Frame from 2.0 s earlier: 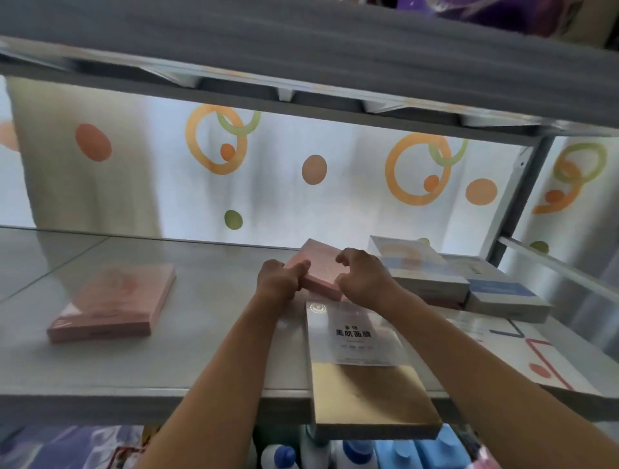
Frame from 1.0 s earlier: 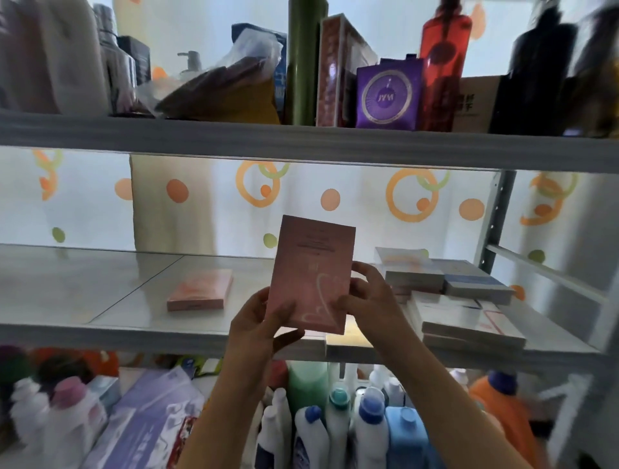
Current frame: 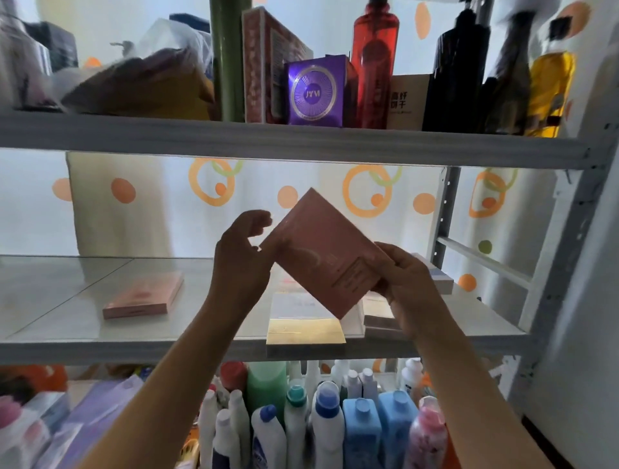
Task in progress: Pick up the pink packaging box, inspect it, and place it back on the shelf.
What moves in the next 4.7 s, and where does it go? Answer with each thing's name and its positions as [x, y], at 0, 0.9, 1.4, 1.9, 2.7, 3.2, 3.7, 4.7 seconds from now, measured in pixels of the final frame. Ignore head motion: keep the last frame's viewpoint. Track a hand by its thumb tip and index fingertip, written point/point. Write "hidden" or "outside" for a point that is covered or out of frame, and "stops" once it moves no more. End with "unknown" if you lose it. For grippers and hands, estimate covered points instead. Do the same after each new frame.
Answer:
pink packaging box: [325, 253] [297, 247] [299, 252] [286, 251] [281, 265] [279, 268] [244, 250] [141, 270]
left hand: [286, 229]/[268, 210] [267, 242]/[270, 238] [269, 243]/[272, 242] [304, 248]/[304, 235] [253, 246]/[270, 257] [250, 247]/[263, 258] [249, 255]/[258, 260] [115, 272]/[125, 281]
right hand: [367, 251]/[359, 247] [321, 274]/[314, 271] [319, 278]/[314, 272] [290, 288]/[305, 275] [311, 268]/[311, 256] [309, 272]/[300, 263] [246, 273]/[245, 260] [160, 261]/[154, 272]

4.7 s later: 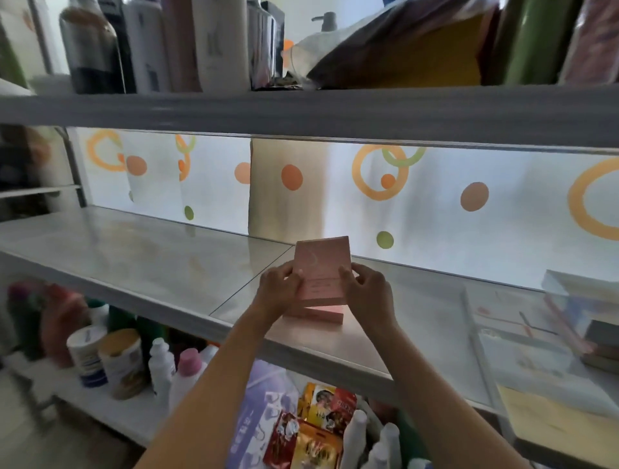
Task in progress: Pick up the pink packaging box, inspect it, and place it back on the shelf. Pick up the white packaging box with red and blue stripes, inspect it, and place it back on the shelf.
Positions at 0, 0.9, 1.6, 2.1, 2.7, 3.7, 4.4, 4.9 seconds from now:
pink packaging box: [322, 271] [322, 285] [315, 284] stops
white box with red and blue stripes: [508, 309] [508, 309] [508, 309] [505, 320] [485, 286] outside outside outside
left hand: [301, 270]/[307, 280] [297, 272]/[300, 283] [451, 279]/[453, 290] [506, 320]/[474, 313] [460, 313]/[454, 301] [577, 333]/[556, 299] [576, 324]/[577, 296] outside
right hand: [346, 266]/[336, 277] [344, 281]/[341, 297] [526, 300]/[521, 305] [534, 318]/[531, 318] [500, 296]/[514, 286] outside outside outside

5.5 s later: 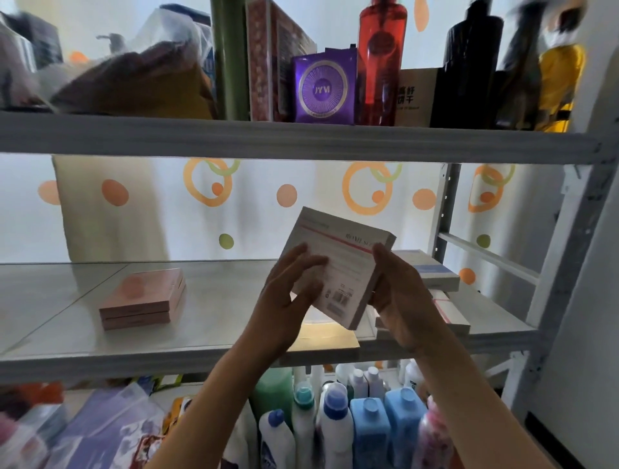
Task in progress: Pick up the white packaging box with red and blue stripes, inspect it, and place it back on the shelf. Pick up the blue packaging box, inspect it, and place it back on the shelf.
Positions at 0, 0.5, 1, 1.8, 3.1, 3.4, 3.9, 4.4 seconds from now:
white box with red and blue stripes: [337, 266] [338, 274] [339, 281] [363, 265] [428, 295] [415, 291] stops
blue and white Romeson box: [368, 259] [368, 259] [368, 259] [368, 259] [368, 259] [368, 259] [363, 257] [345, 251]
left hand: [320, 279]/[326, 259] [294, 272]/[294, 247] [297, 285]/[298, 251] [361, 280]/[368, 265] [385, 292]/[383, 297] [359, 267]/[360, 270] [347, 251]/[339, 268] [331, 262]/[324, 267]
right hand: [373, 243]/[349, 246] [395, 243]/[359, 244] [390, 252]/[362, 256] [378, 271]/[364, 261] [433, 314]/[445, 291] [425, 271]/[430, 256] [386, 259]/[390, 252] [362, 253]/[368, 242]

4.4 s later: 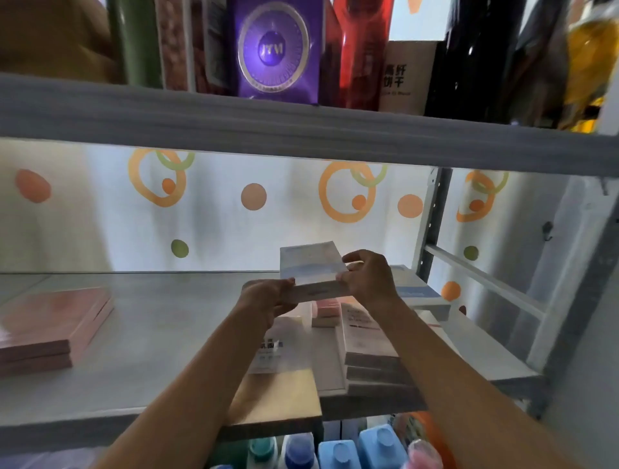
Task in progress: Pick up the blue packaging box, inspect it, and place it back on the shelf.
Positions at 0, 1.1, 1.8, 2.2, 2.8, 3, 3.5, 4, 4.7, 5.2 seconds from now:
blue and white Romeson box: [314, 270] [250, 295] [222, 322] [235, 335] [248, 347] [243, 344] [148, 371] [191, 379] [223, 349] [178, 339]
left hand: [297, 284]/[290, 288] [183, 292]/[181, 281] [196, 235]/[179, 204] [220, 362]/[196, 333] [217, 378]/[193, 329] [213, 369]/[205, 332] [121, 401]/[206, 354] [150, 401]/[181, 374] [144, 372]/[191, 350] [148, 354]/[129, 315]
right hand: [335, 274]/[343, 260] [281, 295]/[327, 268] [244, 326]/[271, 300] [252, 343]/[274, 323] [265, 367]/[284, 336] [281, 366]/[291, 338] [196, 405]/[178, 365] [194, 424]/[260, 344] [277, 393]/[293, 339] [225, 403]/[263, 334]

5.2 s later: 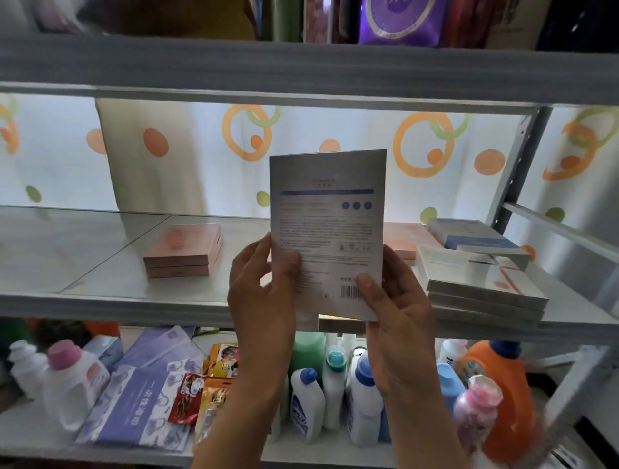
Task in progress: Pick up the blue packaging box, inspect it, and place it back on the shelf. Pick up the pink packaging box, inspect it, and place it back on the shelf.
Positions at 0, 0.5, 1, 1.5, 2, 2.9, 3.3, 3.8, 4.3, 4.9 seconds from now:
blue and white Romeson box: [327, 235] hidden hidden [197, 200] [244, 216] [265, 225] stops
pink packaging box: [406, 239] [406, 239] [406, 239] [406, 239] [406, 239] [406, 239] [399, 232] [365, 213] [331, 211] [355, 250]
left hand: [299, 248]/[279, 224] [294, 227]/[293, 203] [226, 228]/[238, 221] [237, 234]/[238, 236] [260, 236]/[253, 236] [291, 249]/[296, 234] [290, 247]/[293, 236] [277, 251]/[283, 230] [291, 206]/[286, 199] [318, 260]/[315, 247]
right hand: [361, 279]/[375, 245] [284, 286]/[300, 231] [276, 308]/[289, 236] [256, 280]/[274, 239] [264, 262]/[285, 252] [381, 241]/[396, 236] [385, 257]/[392, 243] [381, 207]/[382, 216] [362, 220]/[348, 218] [373, 184]/[371, 194]

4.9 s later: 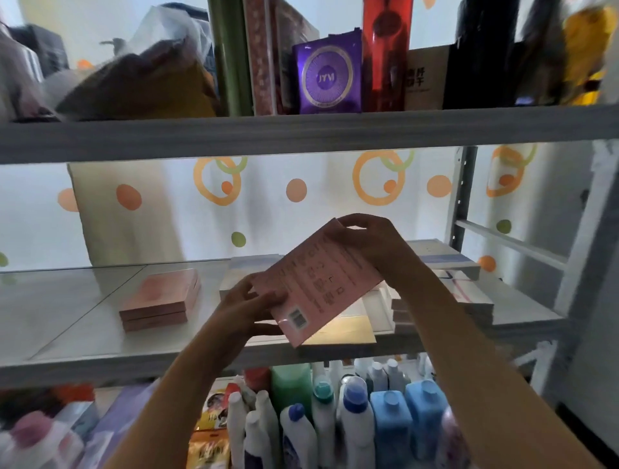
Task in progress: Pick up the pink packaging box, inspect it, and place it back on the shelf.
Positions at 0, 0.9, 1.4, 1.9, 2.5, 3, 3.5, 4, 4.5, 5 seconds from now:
pink packaging box: [317, 282] [292, 258] [281, 249] [303, 247] [297, 244] [299, 241] [291, 261] [271, 254] [262, 254] [172, 265]
left hand: [287, 295]/[284, 283] [292, 291]/[287, 281] [313, 297]/[286, 254] [285, 260]/[285, 247] [271, 261]/[277, 248] [276, 254]/[259, 242] [278, 239]/[296, 240] [233, 232]/[257, 250] [242, 265]/[227, 249] [182, 274]/[182, 261]
right hand: [327, 222]/[328, 230] [320, 237]/[309, 237] [300, 254]/[299, 245] [320, 255]/[317, 238] [324, 251]/[329, 237] [326, 246]/[333, 230] [296, 274]/[293, 266] [307, 263]/[302, 254] [295, 265]/[292, 254] [197, 295]/[182, 278]

